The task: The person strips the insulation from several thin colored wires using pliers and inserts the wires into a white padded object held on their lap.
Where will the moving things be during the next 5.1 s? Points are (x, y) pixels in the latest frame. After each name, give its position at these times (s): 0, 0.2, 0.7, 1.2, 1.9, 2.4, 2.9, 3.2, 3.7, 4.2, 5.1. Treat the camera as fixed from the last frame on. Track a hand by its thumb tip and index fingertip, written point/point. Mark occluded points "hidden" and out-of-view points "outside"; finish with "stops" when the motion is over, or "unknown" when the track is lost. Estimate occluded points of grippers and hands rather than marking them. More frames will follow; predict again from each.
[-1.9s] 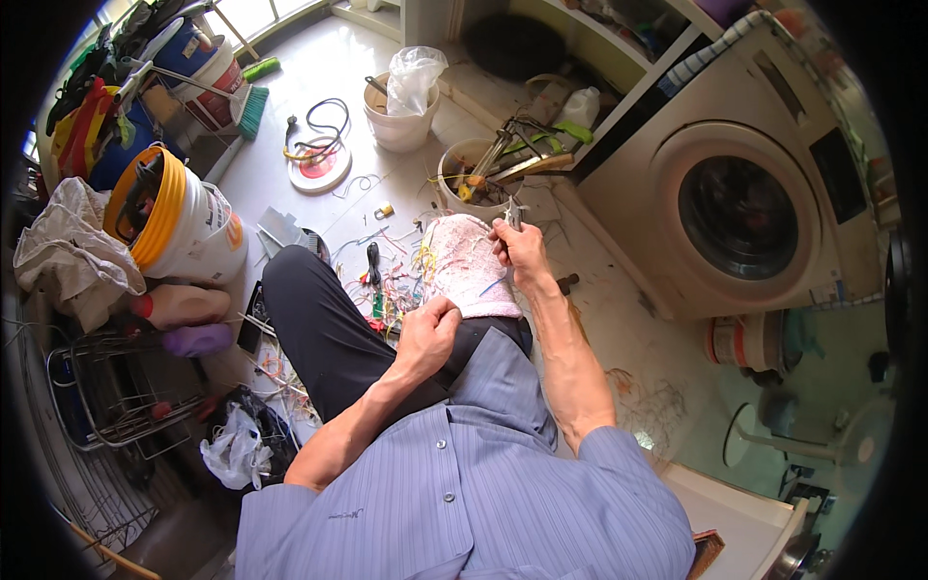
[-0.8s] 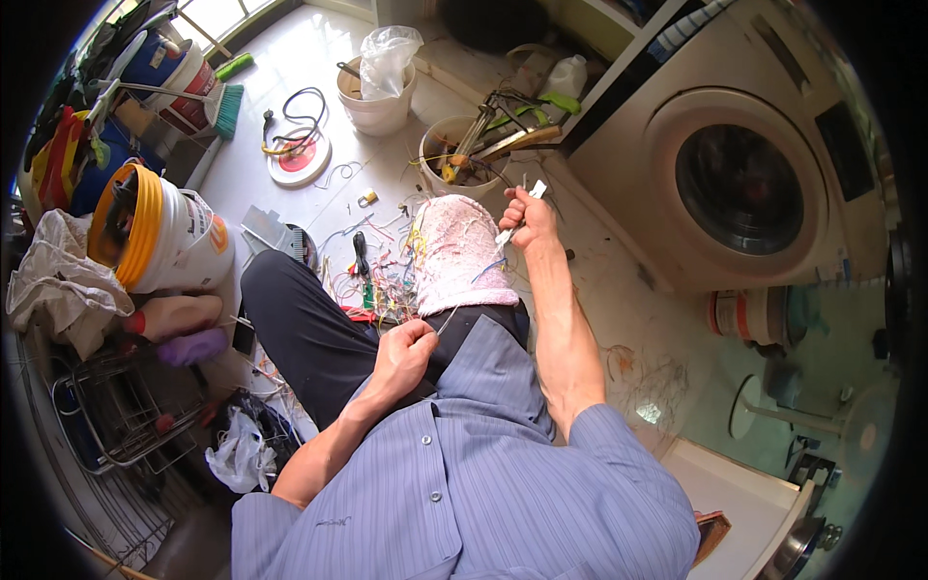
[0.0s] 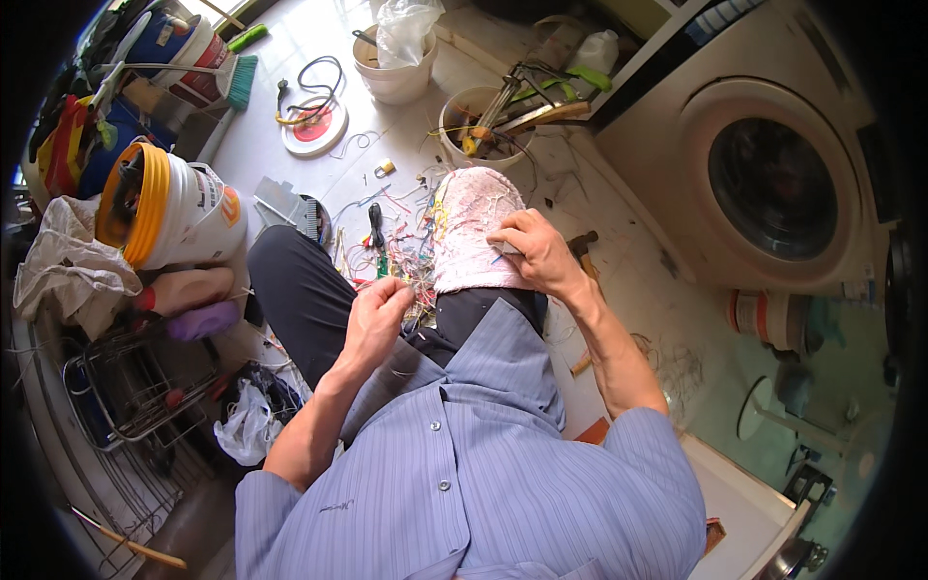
metal utility knife: (508, 248) (509, 249) (493, 259) (490, 261) (505, 302) (505, 276) (528, 291) (579, 289) (604, 328) (627, 333) (675, 343)
thin white wire: (412, 287) (388, 260) (379, 257) (456, 266) (468, 323) (459, 297) (491, 290) (572, 273) hidden hidden hidden
thin white wire: hidden hidden hidden hidden hidden hidden hidden hidden (543, 216) (774, 420) (654, 320)
left hand: (407, 291)/(408, 304) (386, 258)/(391, 272) (358, 246)/(369, 257) (438, 270)/(446, 259) (342, 218)/(346, 231) (427, 279)/(440, 282) (444, 279)/(463, 258) (449, 252)/(475, 237) (534, 223)/(547, 214) (764, 430)/(760, 415) (663, 291)/(662, 318)
right hand: (515, 251)/(499, 237) (511, 250)/(506, 240) (485, 262)/(484, 255) (466, 275)/(475, 292) (477, 315)/(477, 330) (485, 276)/(486, 293) (508, 279)/(503, 292) (563, 271)/(557, 282) (596, 306)/(592, 314) (561, 326)/(554, 330) (659, 326)/(654, 327)

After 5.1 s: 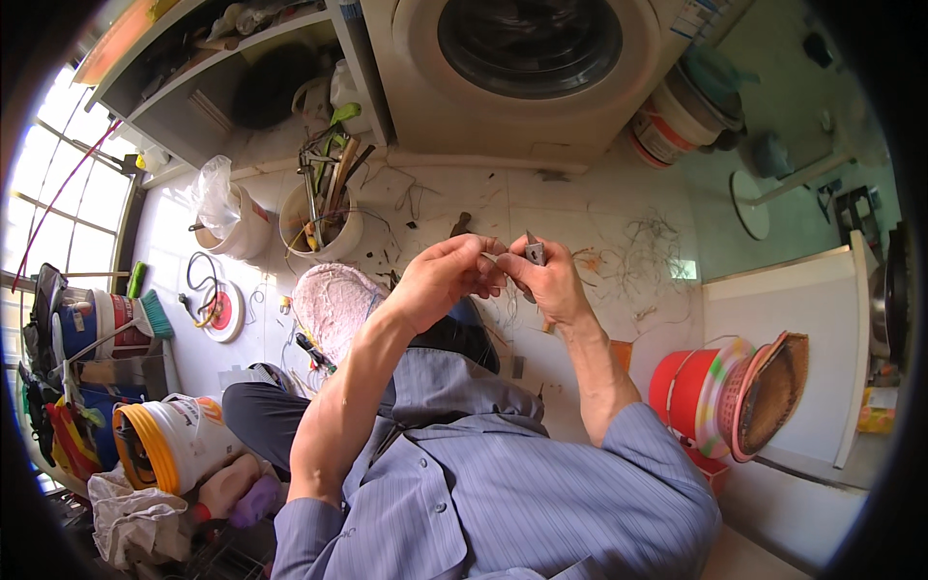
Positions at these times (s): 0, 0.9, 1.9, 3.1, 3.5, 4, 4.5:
metal utility knife: (535, 255) (698, 230) (376, 275) (311, 323) (317, 320) (309, 360) (318, 373)
thin white wire: (492, 258) hidden (351, 331) (313, 376) (312, 389) (290, 381) (290, 395)
left hand: (467, 232)/(500, 249) (405, 242)/(465, 251) (350, 342)/(359, 343) (315, 393)/(324, 396) (313, 394)/(323, 396) (272, 393)/(276, 381) (263, 393)/(271, 389)
right hand: (502, 259)/(502, 261) (684, 225)/(692, 224) (351, 279)/(352, 285) (299, 340)/(308, 347) (302, 338)/(304, 335) (300, 381)/(307, 385) (312, 395)/(318, 398)

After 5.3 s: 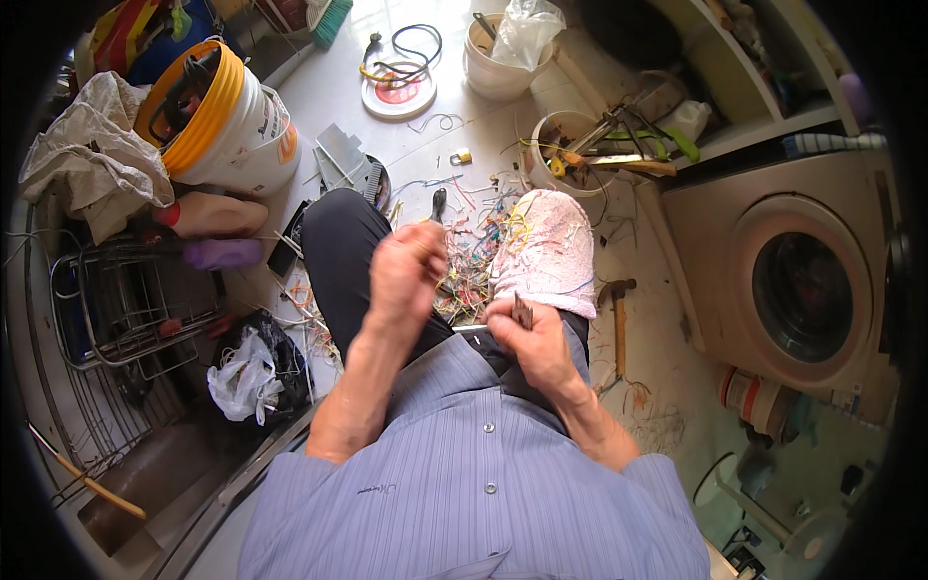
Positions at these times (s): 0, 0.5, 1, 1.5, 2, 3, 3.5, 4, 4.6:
metal utility knife: (522, 313) (558, 301) (556, 265) (548, 278) (536, 281) (687, 331) (654, 325) (607, 318) (586, 308)
thin white wire: (471, 287) (470, 230) (504, 274) (511, 292) (506, 291) (528, 303) hidden hidden hidden
left hand: (422, 221)/(430, 227) (452, 225)/(464, 233) (499, 281)/(498, 294) (512, 308)/(507, 319) (507, 309)/(503, 319) (522, 296)/(521, 310) (494, 237)/(504, 249) (562, 297)/(563, 286) (547, 276)/(549, 283)
right hand: (491, 322)/(484, 323) (525, 297)/(519, 297) (523, 262)/(510, 262) (520, 270)/(512, 273) (513, 275)/(509, 280) (679, 314)/(675, 317) (695, 405)/(700, 401) (591, 305)/(578, 312) (561, 303)/(555, 310)

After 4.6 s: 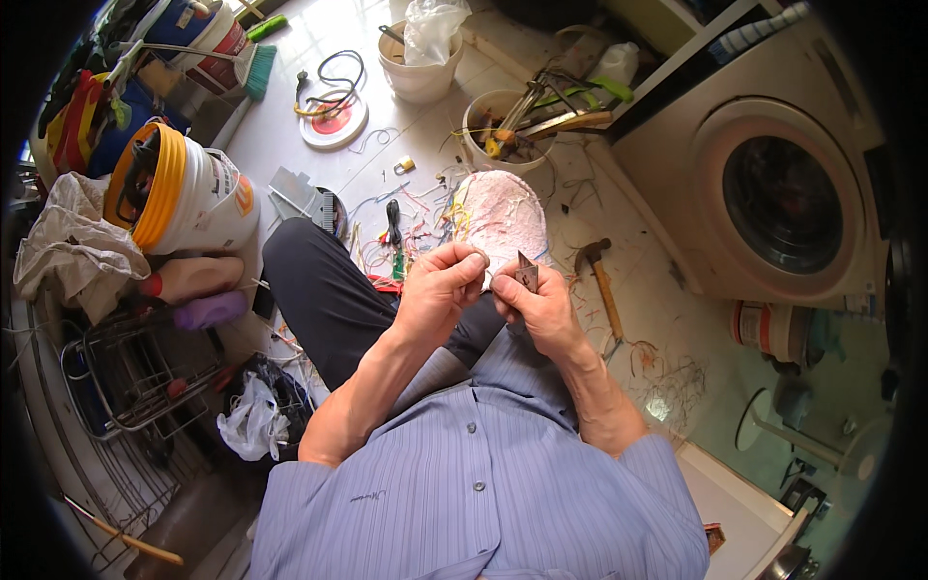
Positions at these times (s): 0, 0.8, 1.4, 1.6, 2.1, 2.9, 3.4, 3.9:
metal utility knife: (526, 277) (557, 265) (568, 266) (552, 271) (551, 270) (560, 250) (554, 248) (522, 221)
thin pale wire: hidden hidden hidden hidden (505, 275) (515, 272) (484, 254) (498, 222)
left hand: (476, 254)/(481, 261) (445, 252)/(452, 264) (399, 247)/(397, 231) (457, 277)/(461, 242) (480, 286)/(480, 286) (496, 280)/(498, 289) (477, 252)/(481, 262) (492, 224)/(484, 231)
right hand: (498, 278)/(496, 287) (533, 261)/(533, 263) (540, 261)/(540, 260) (529, 269)/(530, 264) (533, 269)/(536, 262) (533, 249)/(531, 251) (550, 225)/(536, 231) (524, 230)/(524, 215)

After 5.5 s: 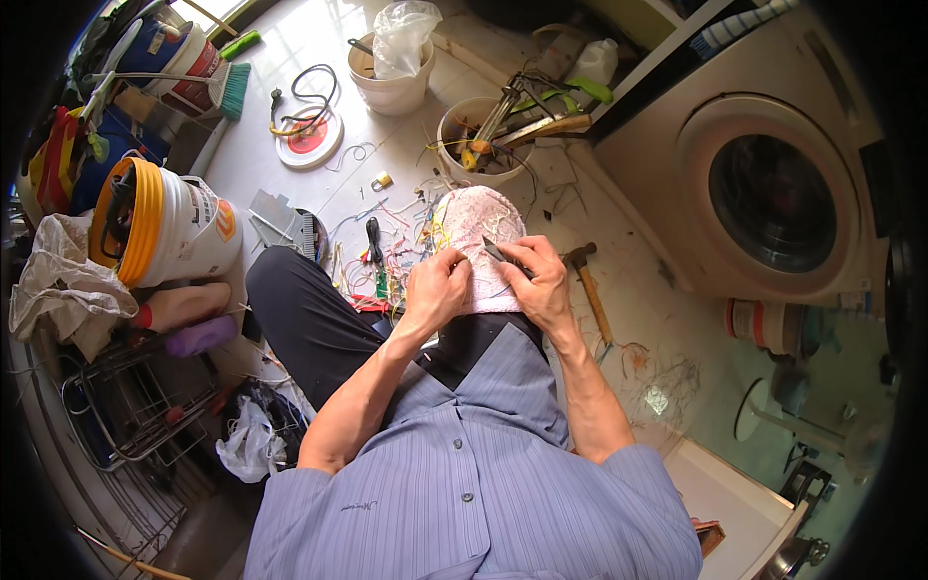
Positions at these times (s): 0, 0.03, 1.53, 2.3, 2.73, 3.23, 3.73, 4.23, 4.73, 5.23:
metal utility knife: (499, 254) (496, 254) (484, 261) (525, 247) (509, 258) (532, 269) (516, 248) (510, 240) (490, 269) (489, 266)
thin pale wire: (474, 254) (474, 254) (472, 258) (459, 281) (472, 287) (479, 297) (479, 271) (477, 257) stops
left hand: (464, 260)/(462, 263) (464, 260)/(462, 262) (465, 266)/(465, 272) (449, 288)/(449, 296) (462, 298)/(461, 306) (464, 300)/(467, 307) (468, 284)/(472, 290) (465, 266)/(467, 273) (468, 263)/(465, 265) (462, 269)/(462, 272)
right hand: (504, 267)/(504, 248) (502, 268)/(502, 248) (494, 270)/(490, 254) (503, 254)/(505, 245) (479, 272)/(479, 272) (509, 260)/(501, 263) (493, 255)/(495, 257) (505, 253)/(512, 235) (496, 280)/(492, 260) (494, 275)/(491, 256)

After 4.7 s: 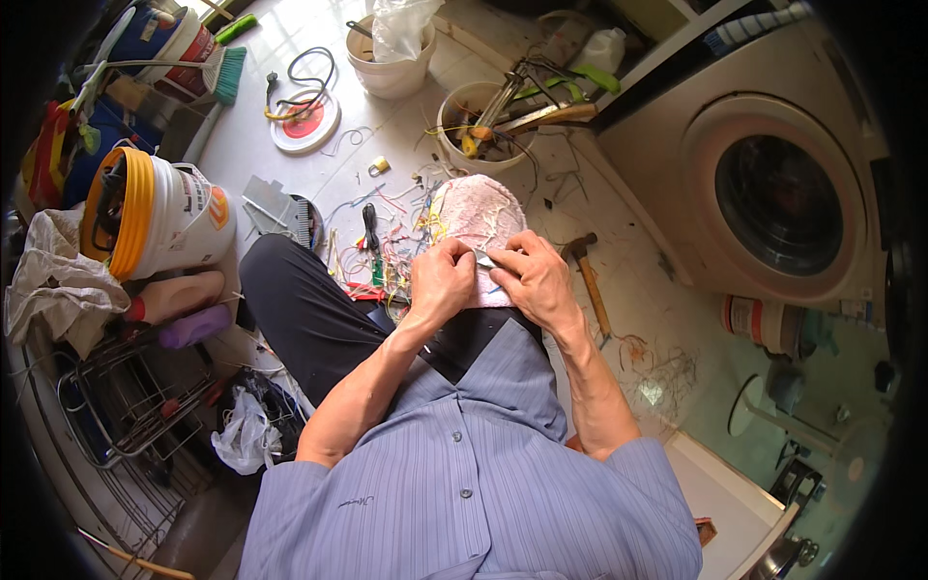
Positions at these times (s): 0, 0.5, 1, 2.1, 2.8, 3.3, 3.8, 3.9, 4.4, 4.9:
metal utility knife: (490, 261) (489, 258) (493, 254) (540, 250) (471, 282) (511, 291) (548, 296) (531, 302) (555, 308) (602, 305)
thin pale wire: (477, 254) (473, 253) (454, 271) (425, 306) (424, 305) (463, 310) (492, 302) (486, 308) (561, 287) (610, 284)
left hand: (468, 253)/(465, 255) (461, 260)/(462, 263) (437, 286)/(435, 290) (407, 309)/(408, 316) (419, 314)/(422, 319) (459, 315)/(462, 324) (462, 307)/(466, 316) (476, 312)/(477, 320) (484, 319)/(484, 285) (518, 254)/(519, 242)
right hand: (497, 272)/(493, 252) (494, 267)/(492, 247) (496, 264)/(495, 244) (512, 232)/(511, 234) (432, 295)/(426, 294) (472, 301)/(469, 303) (519, 300)/(514, 281) (497, 310)/(489, 296) (537, 300)/(529, 307) (590, 289)/(592, 293)

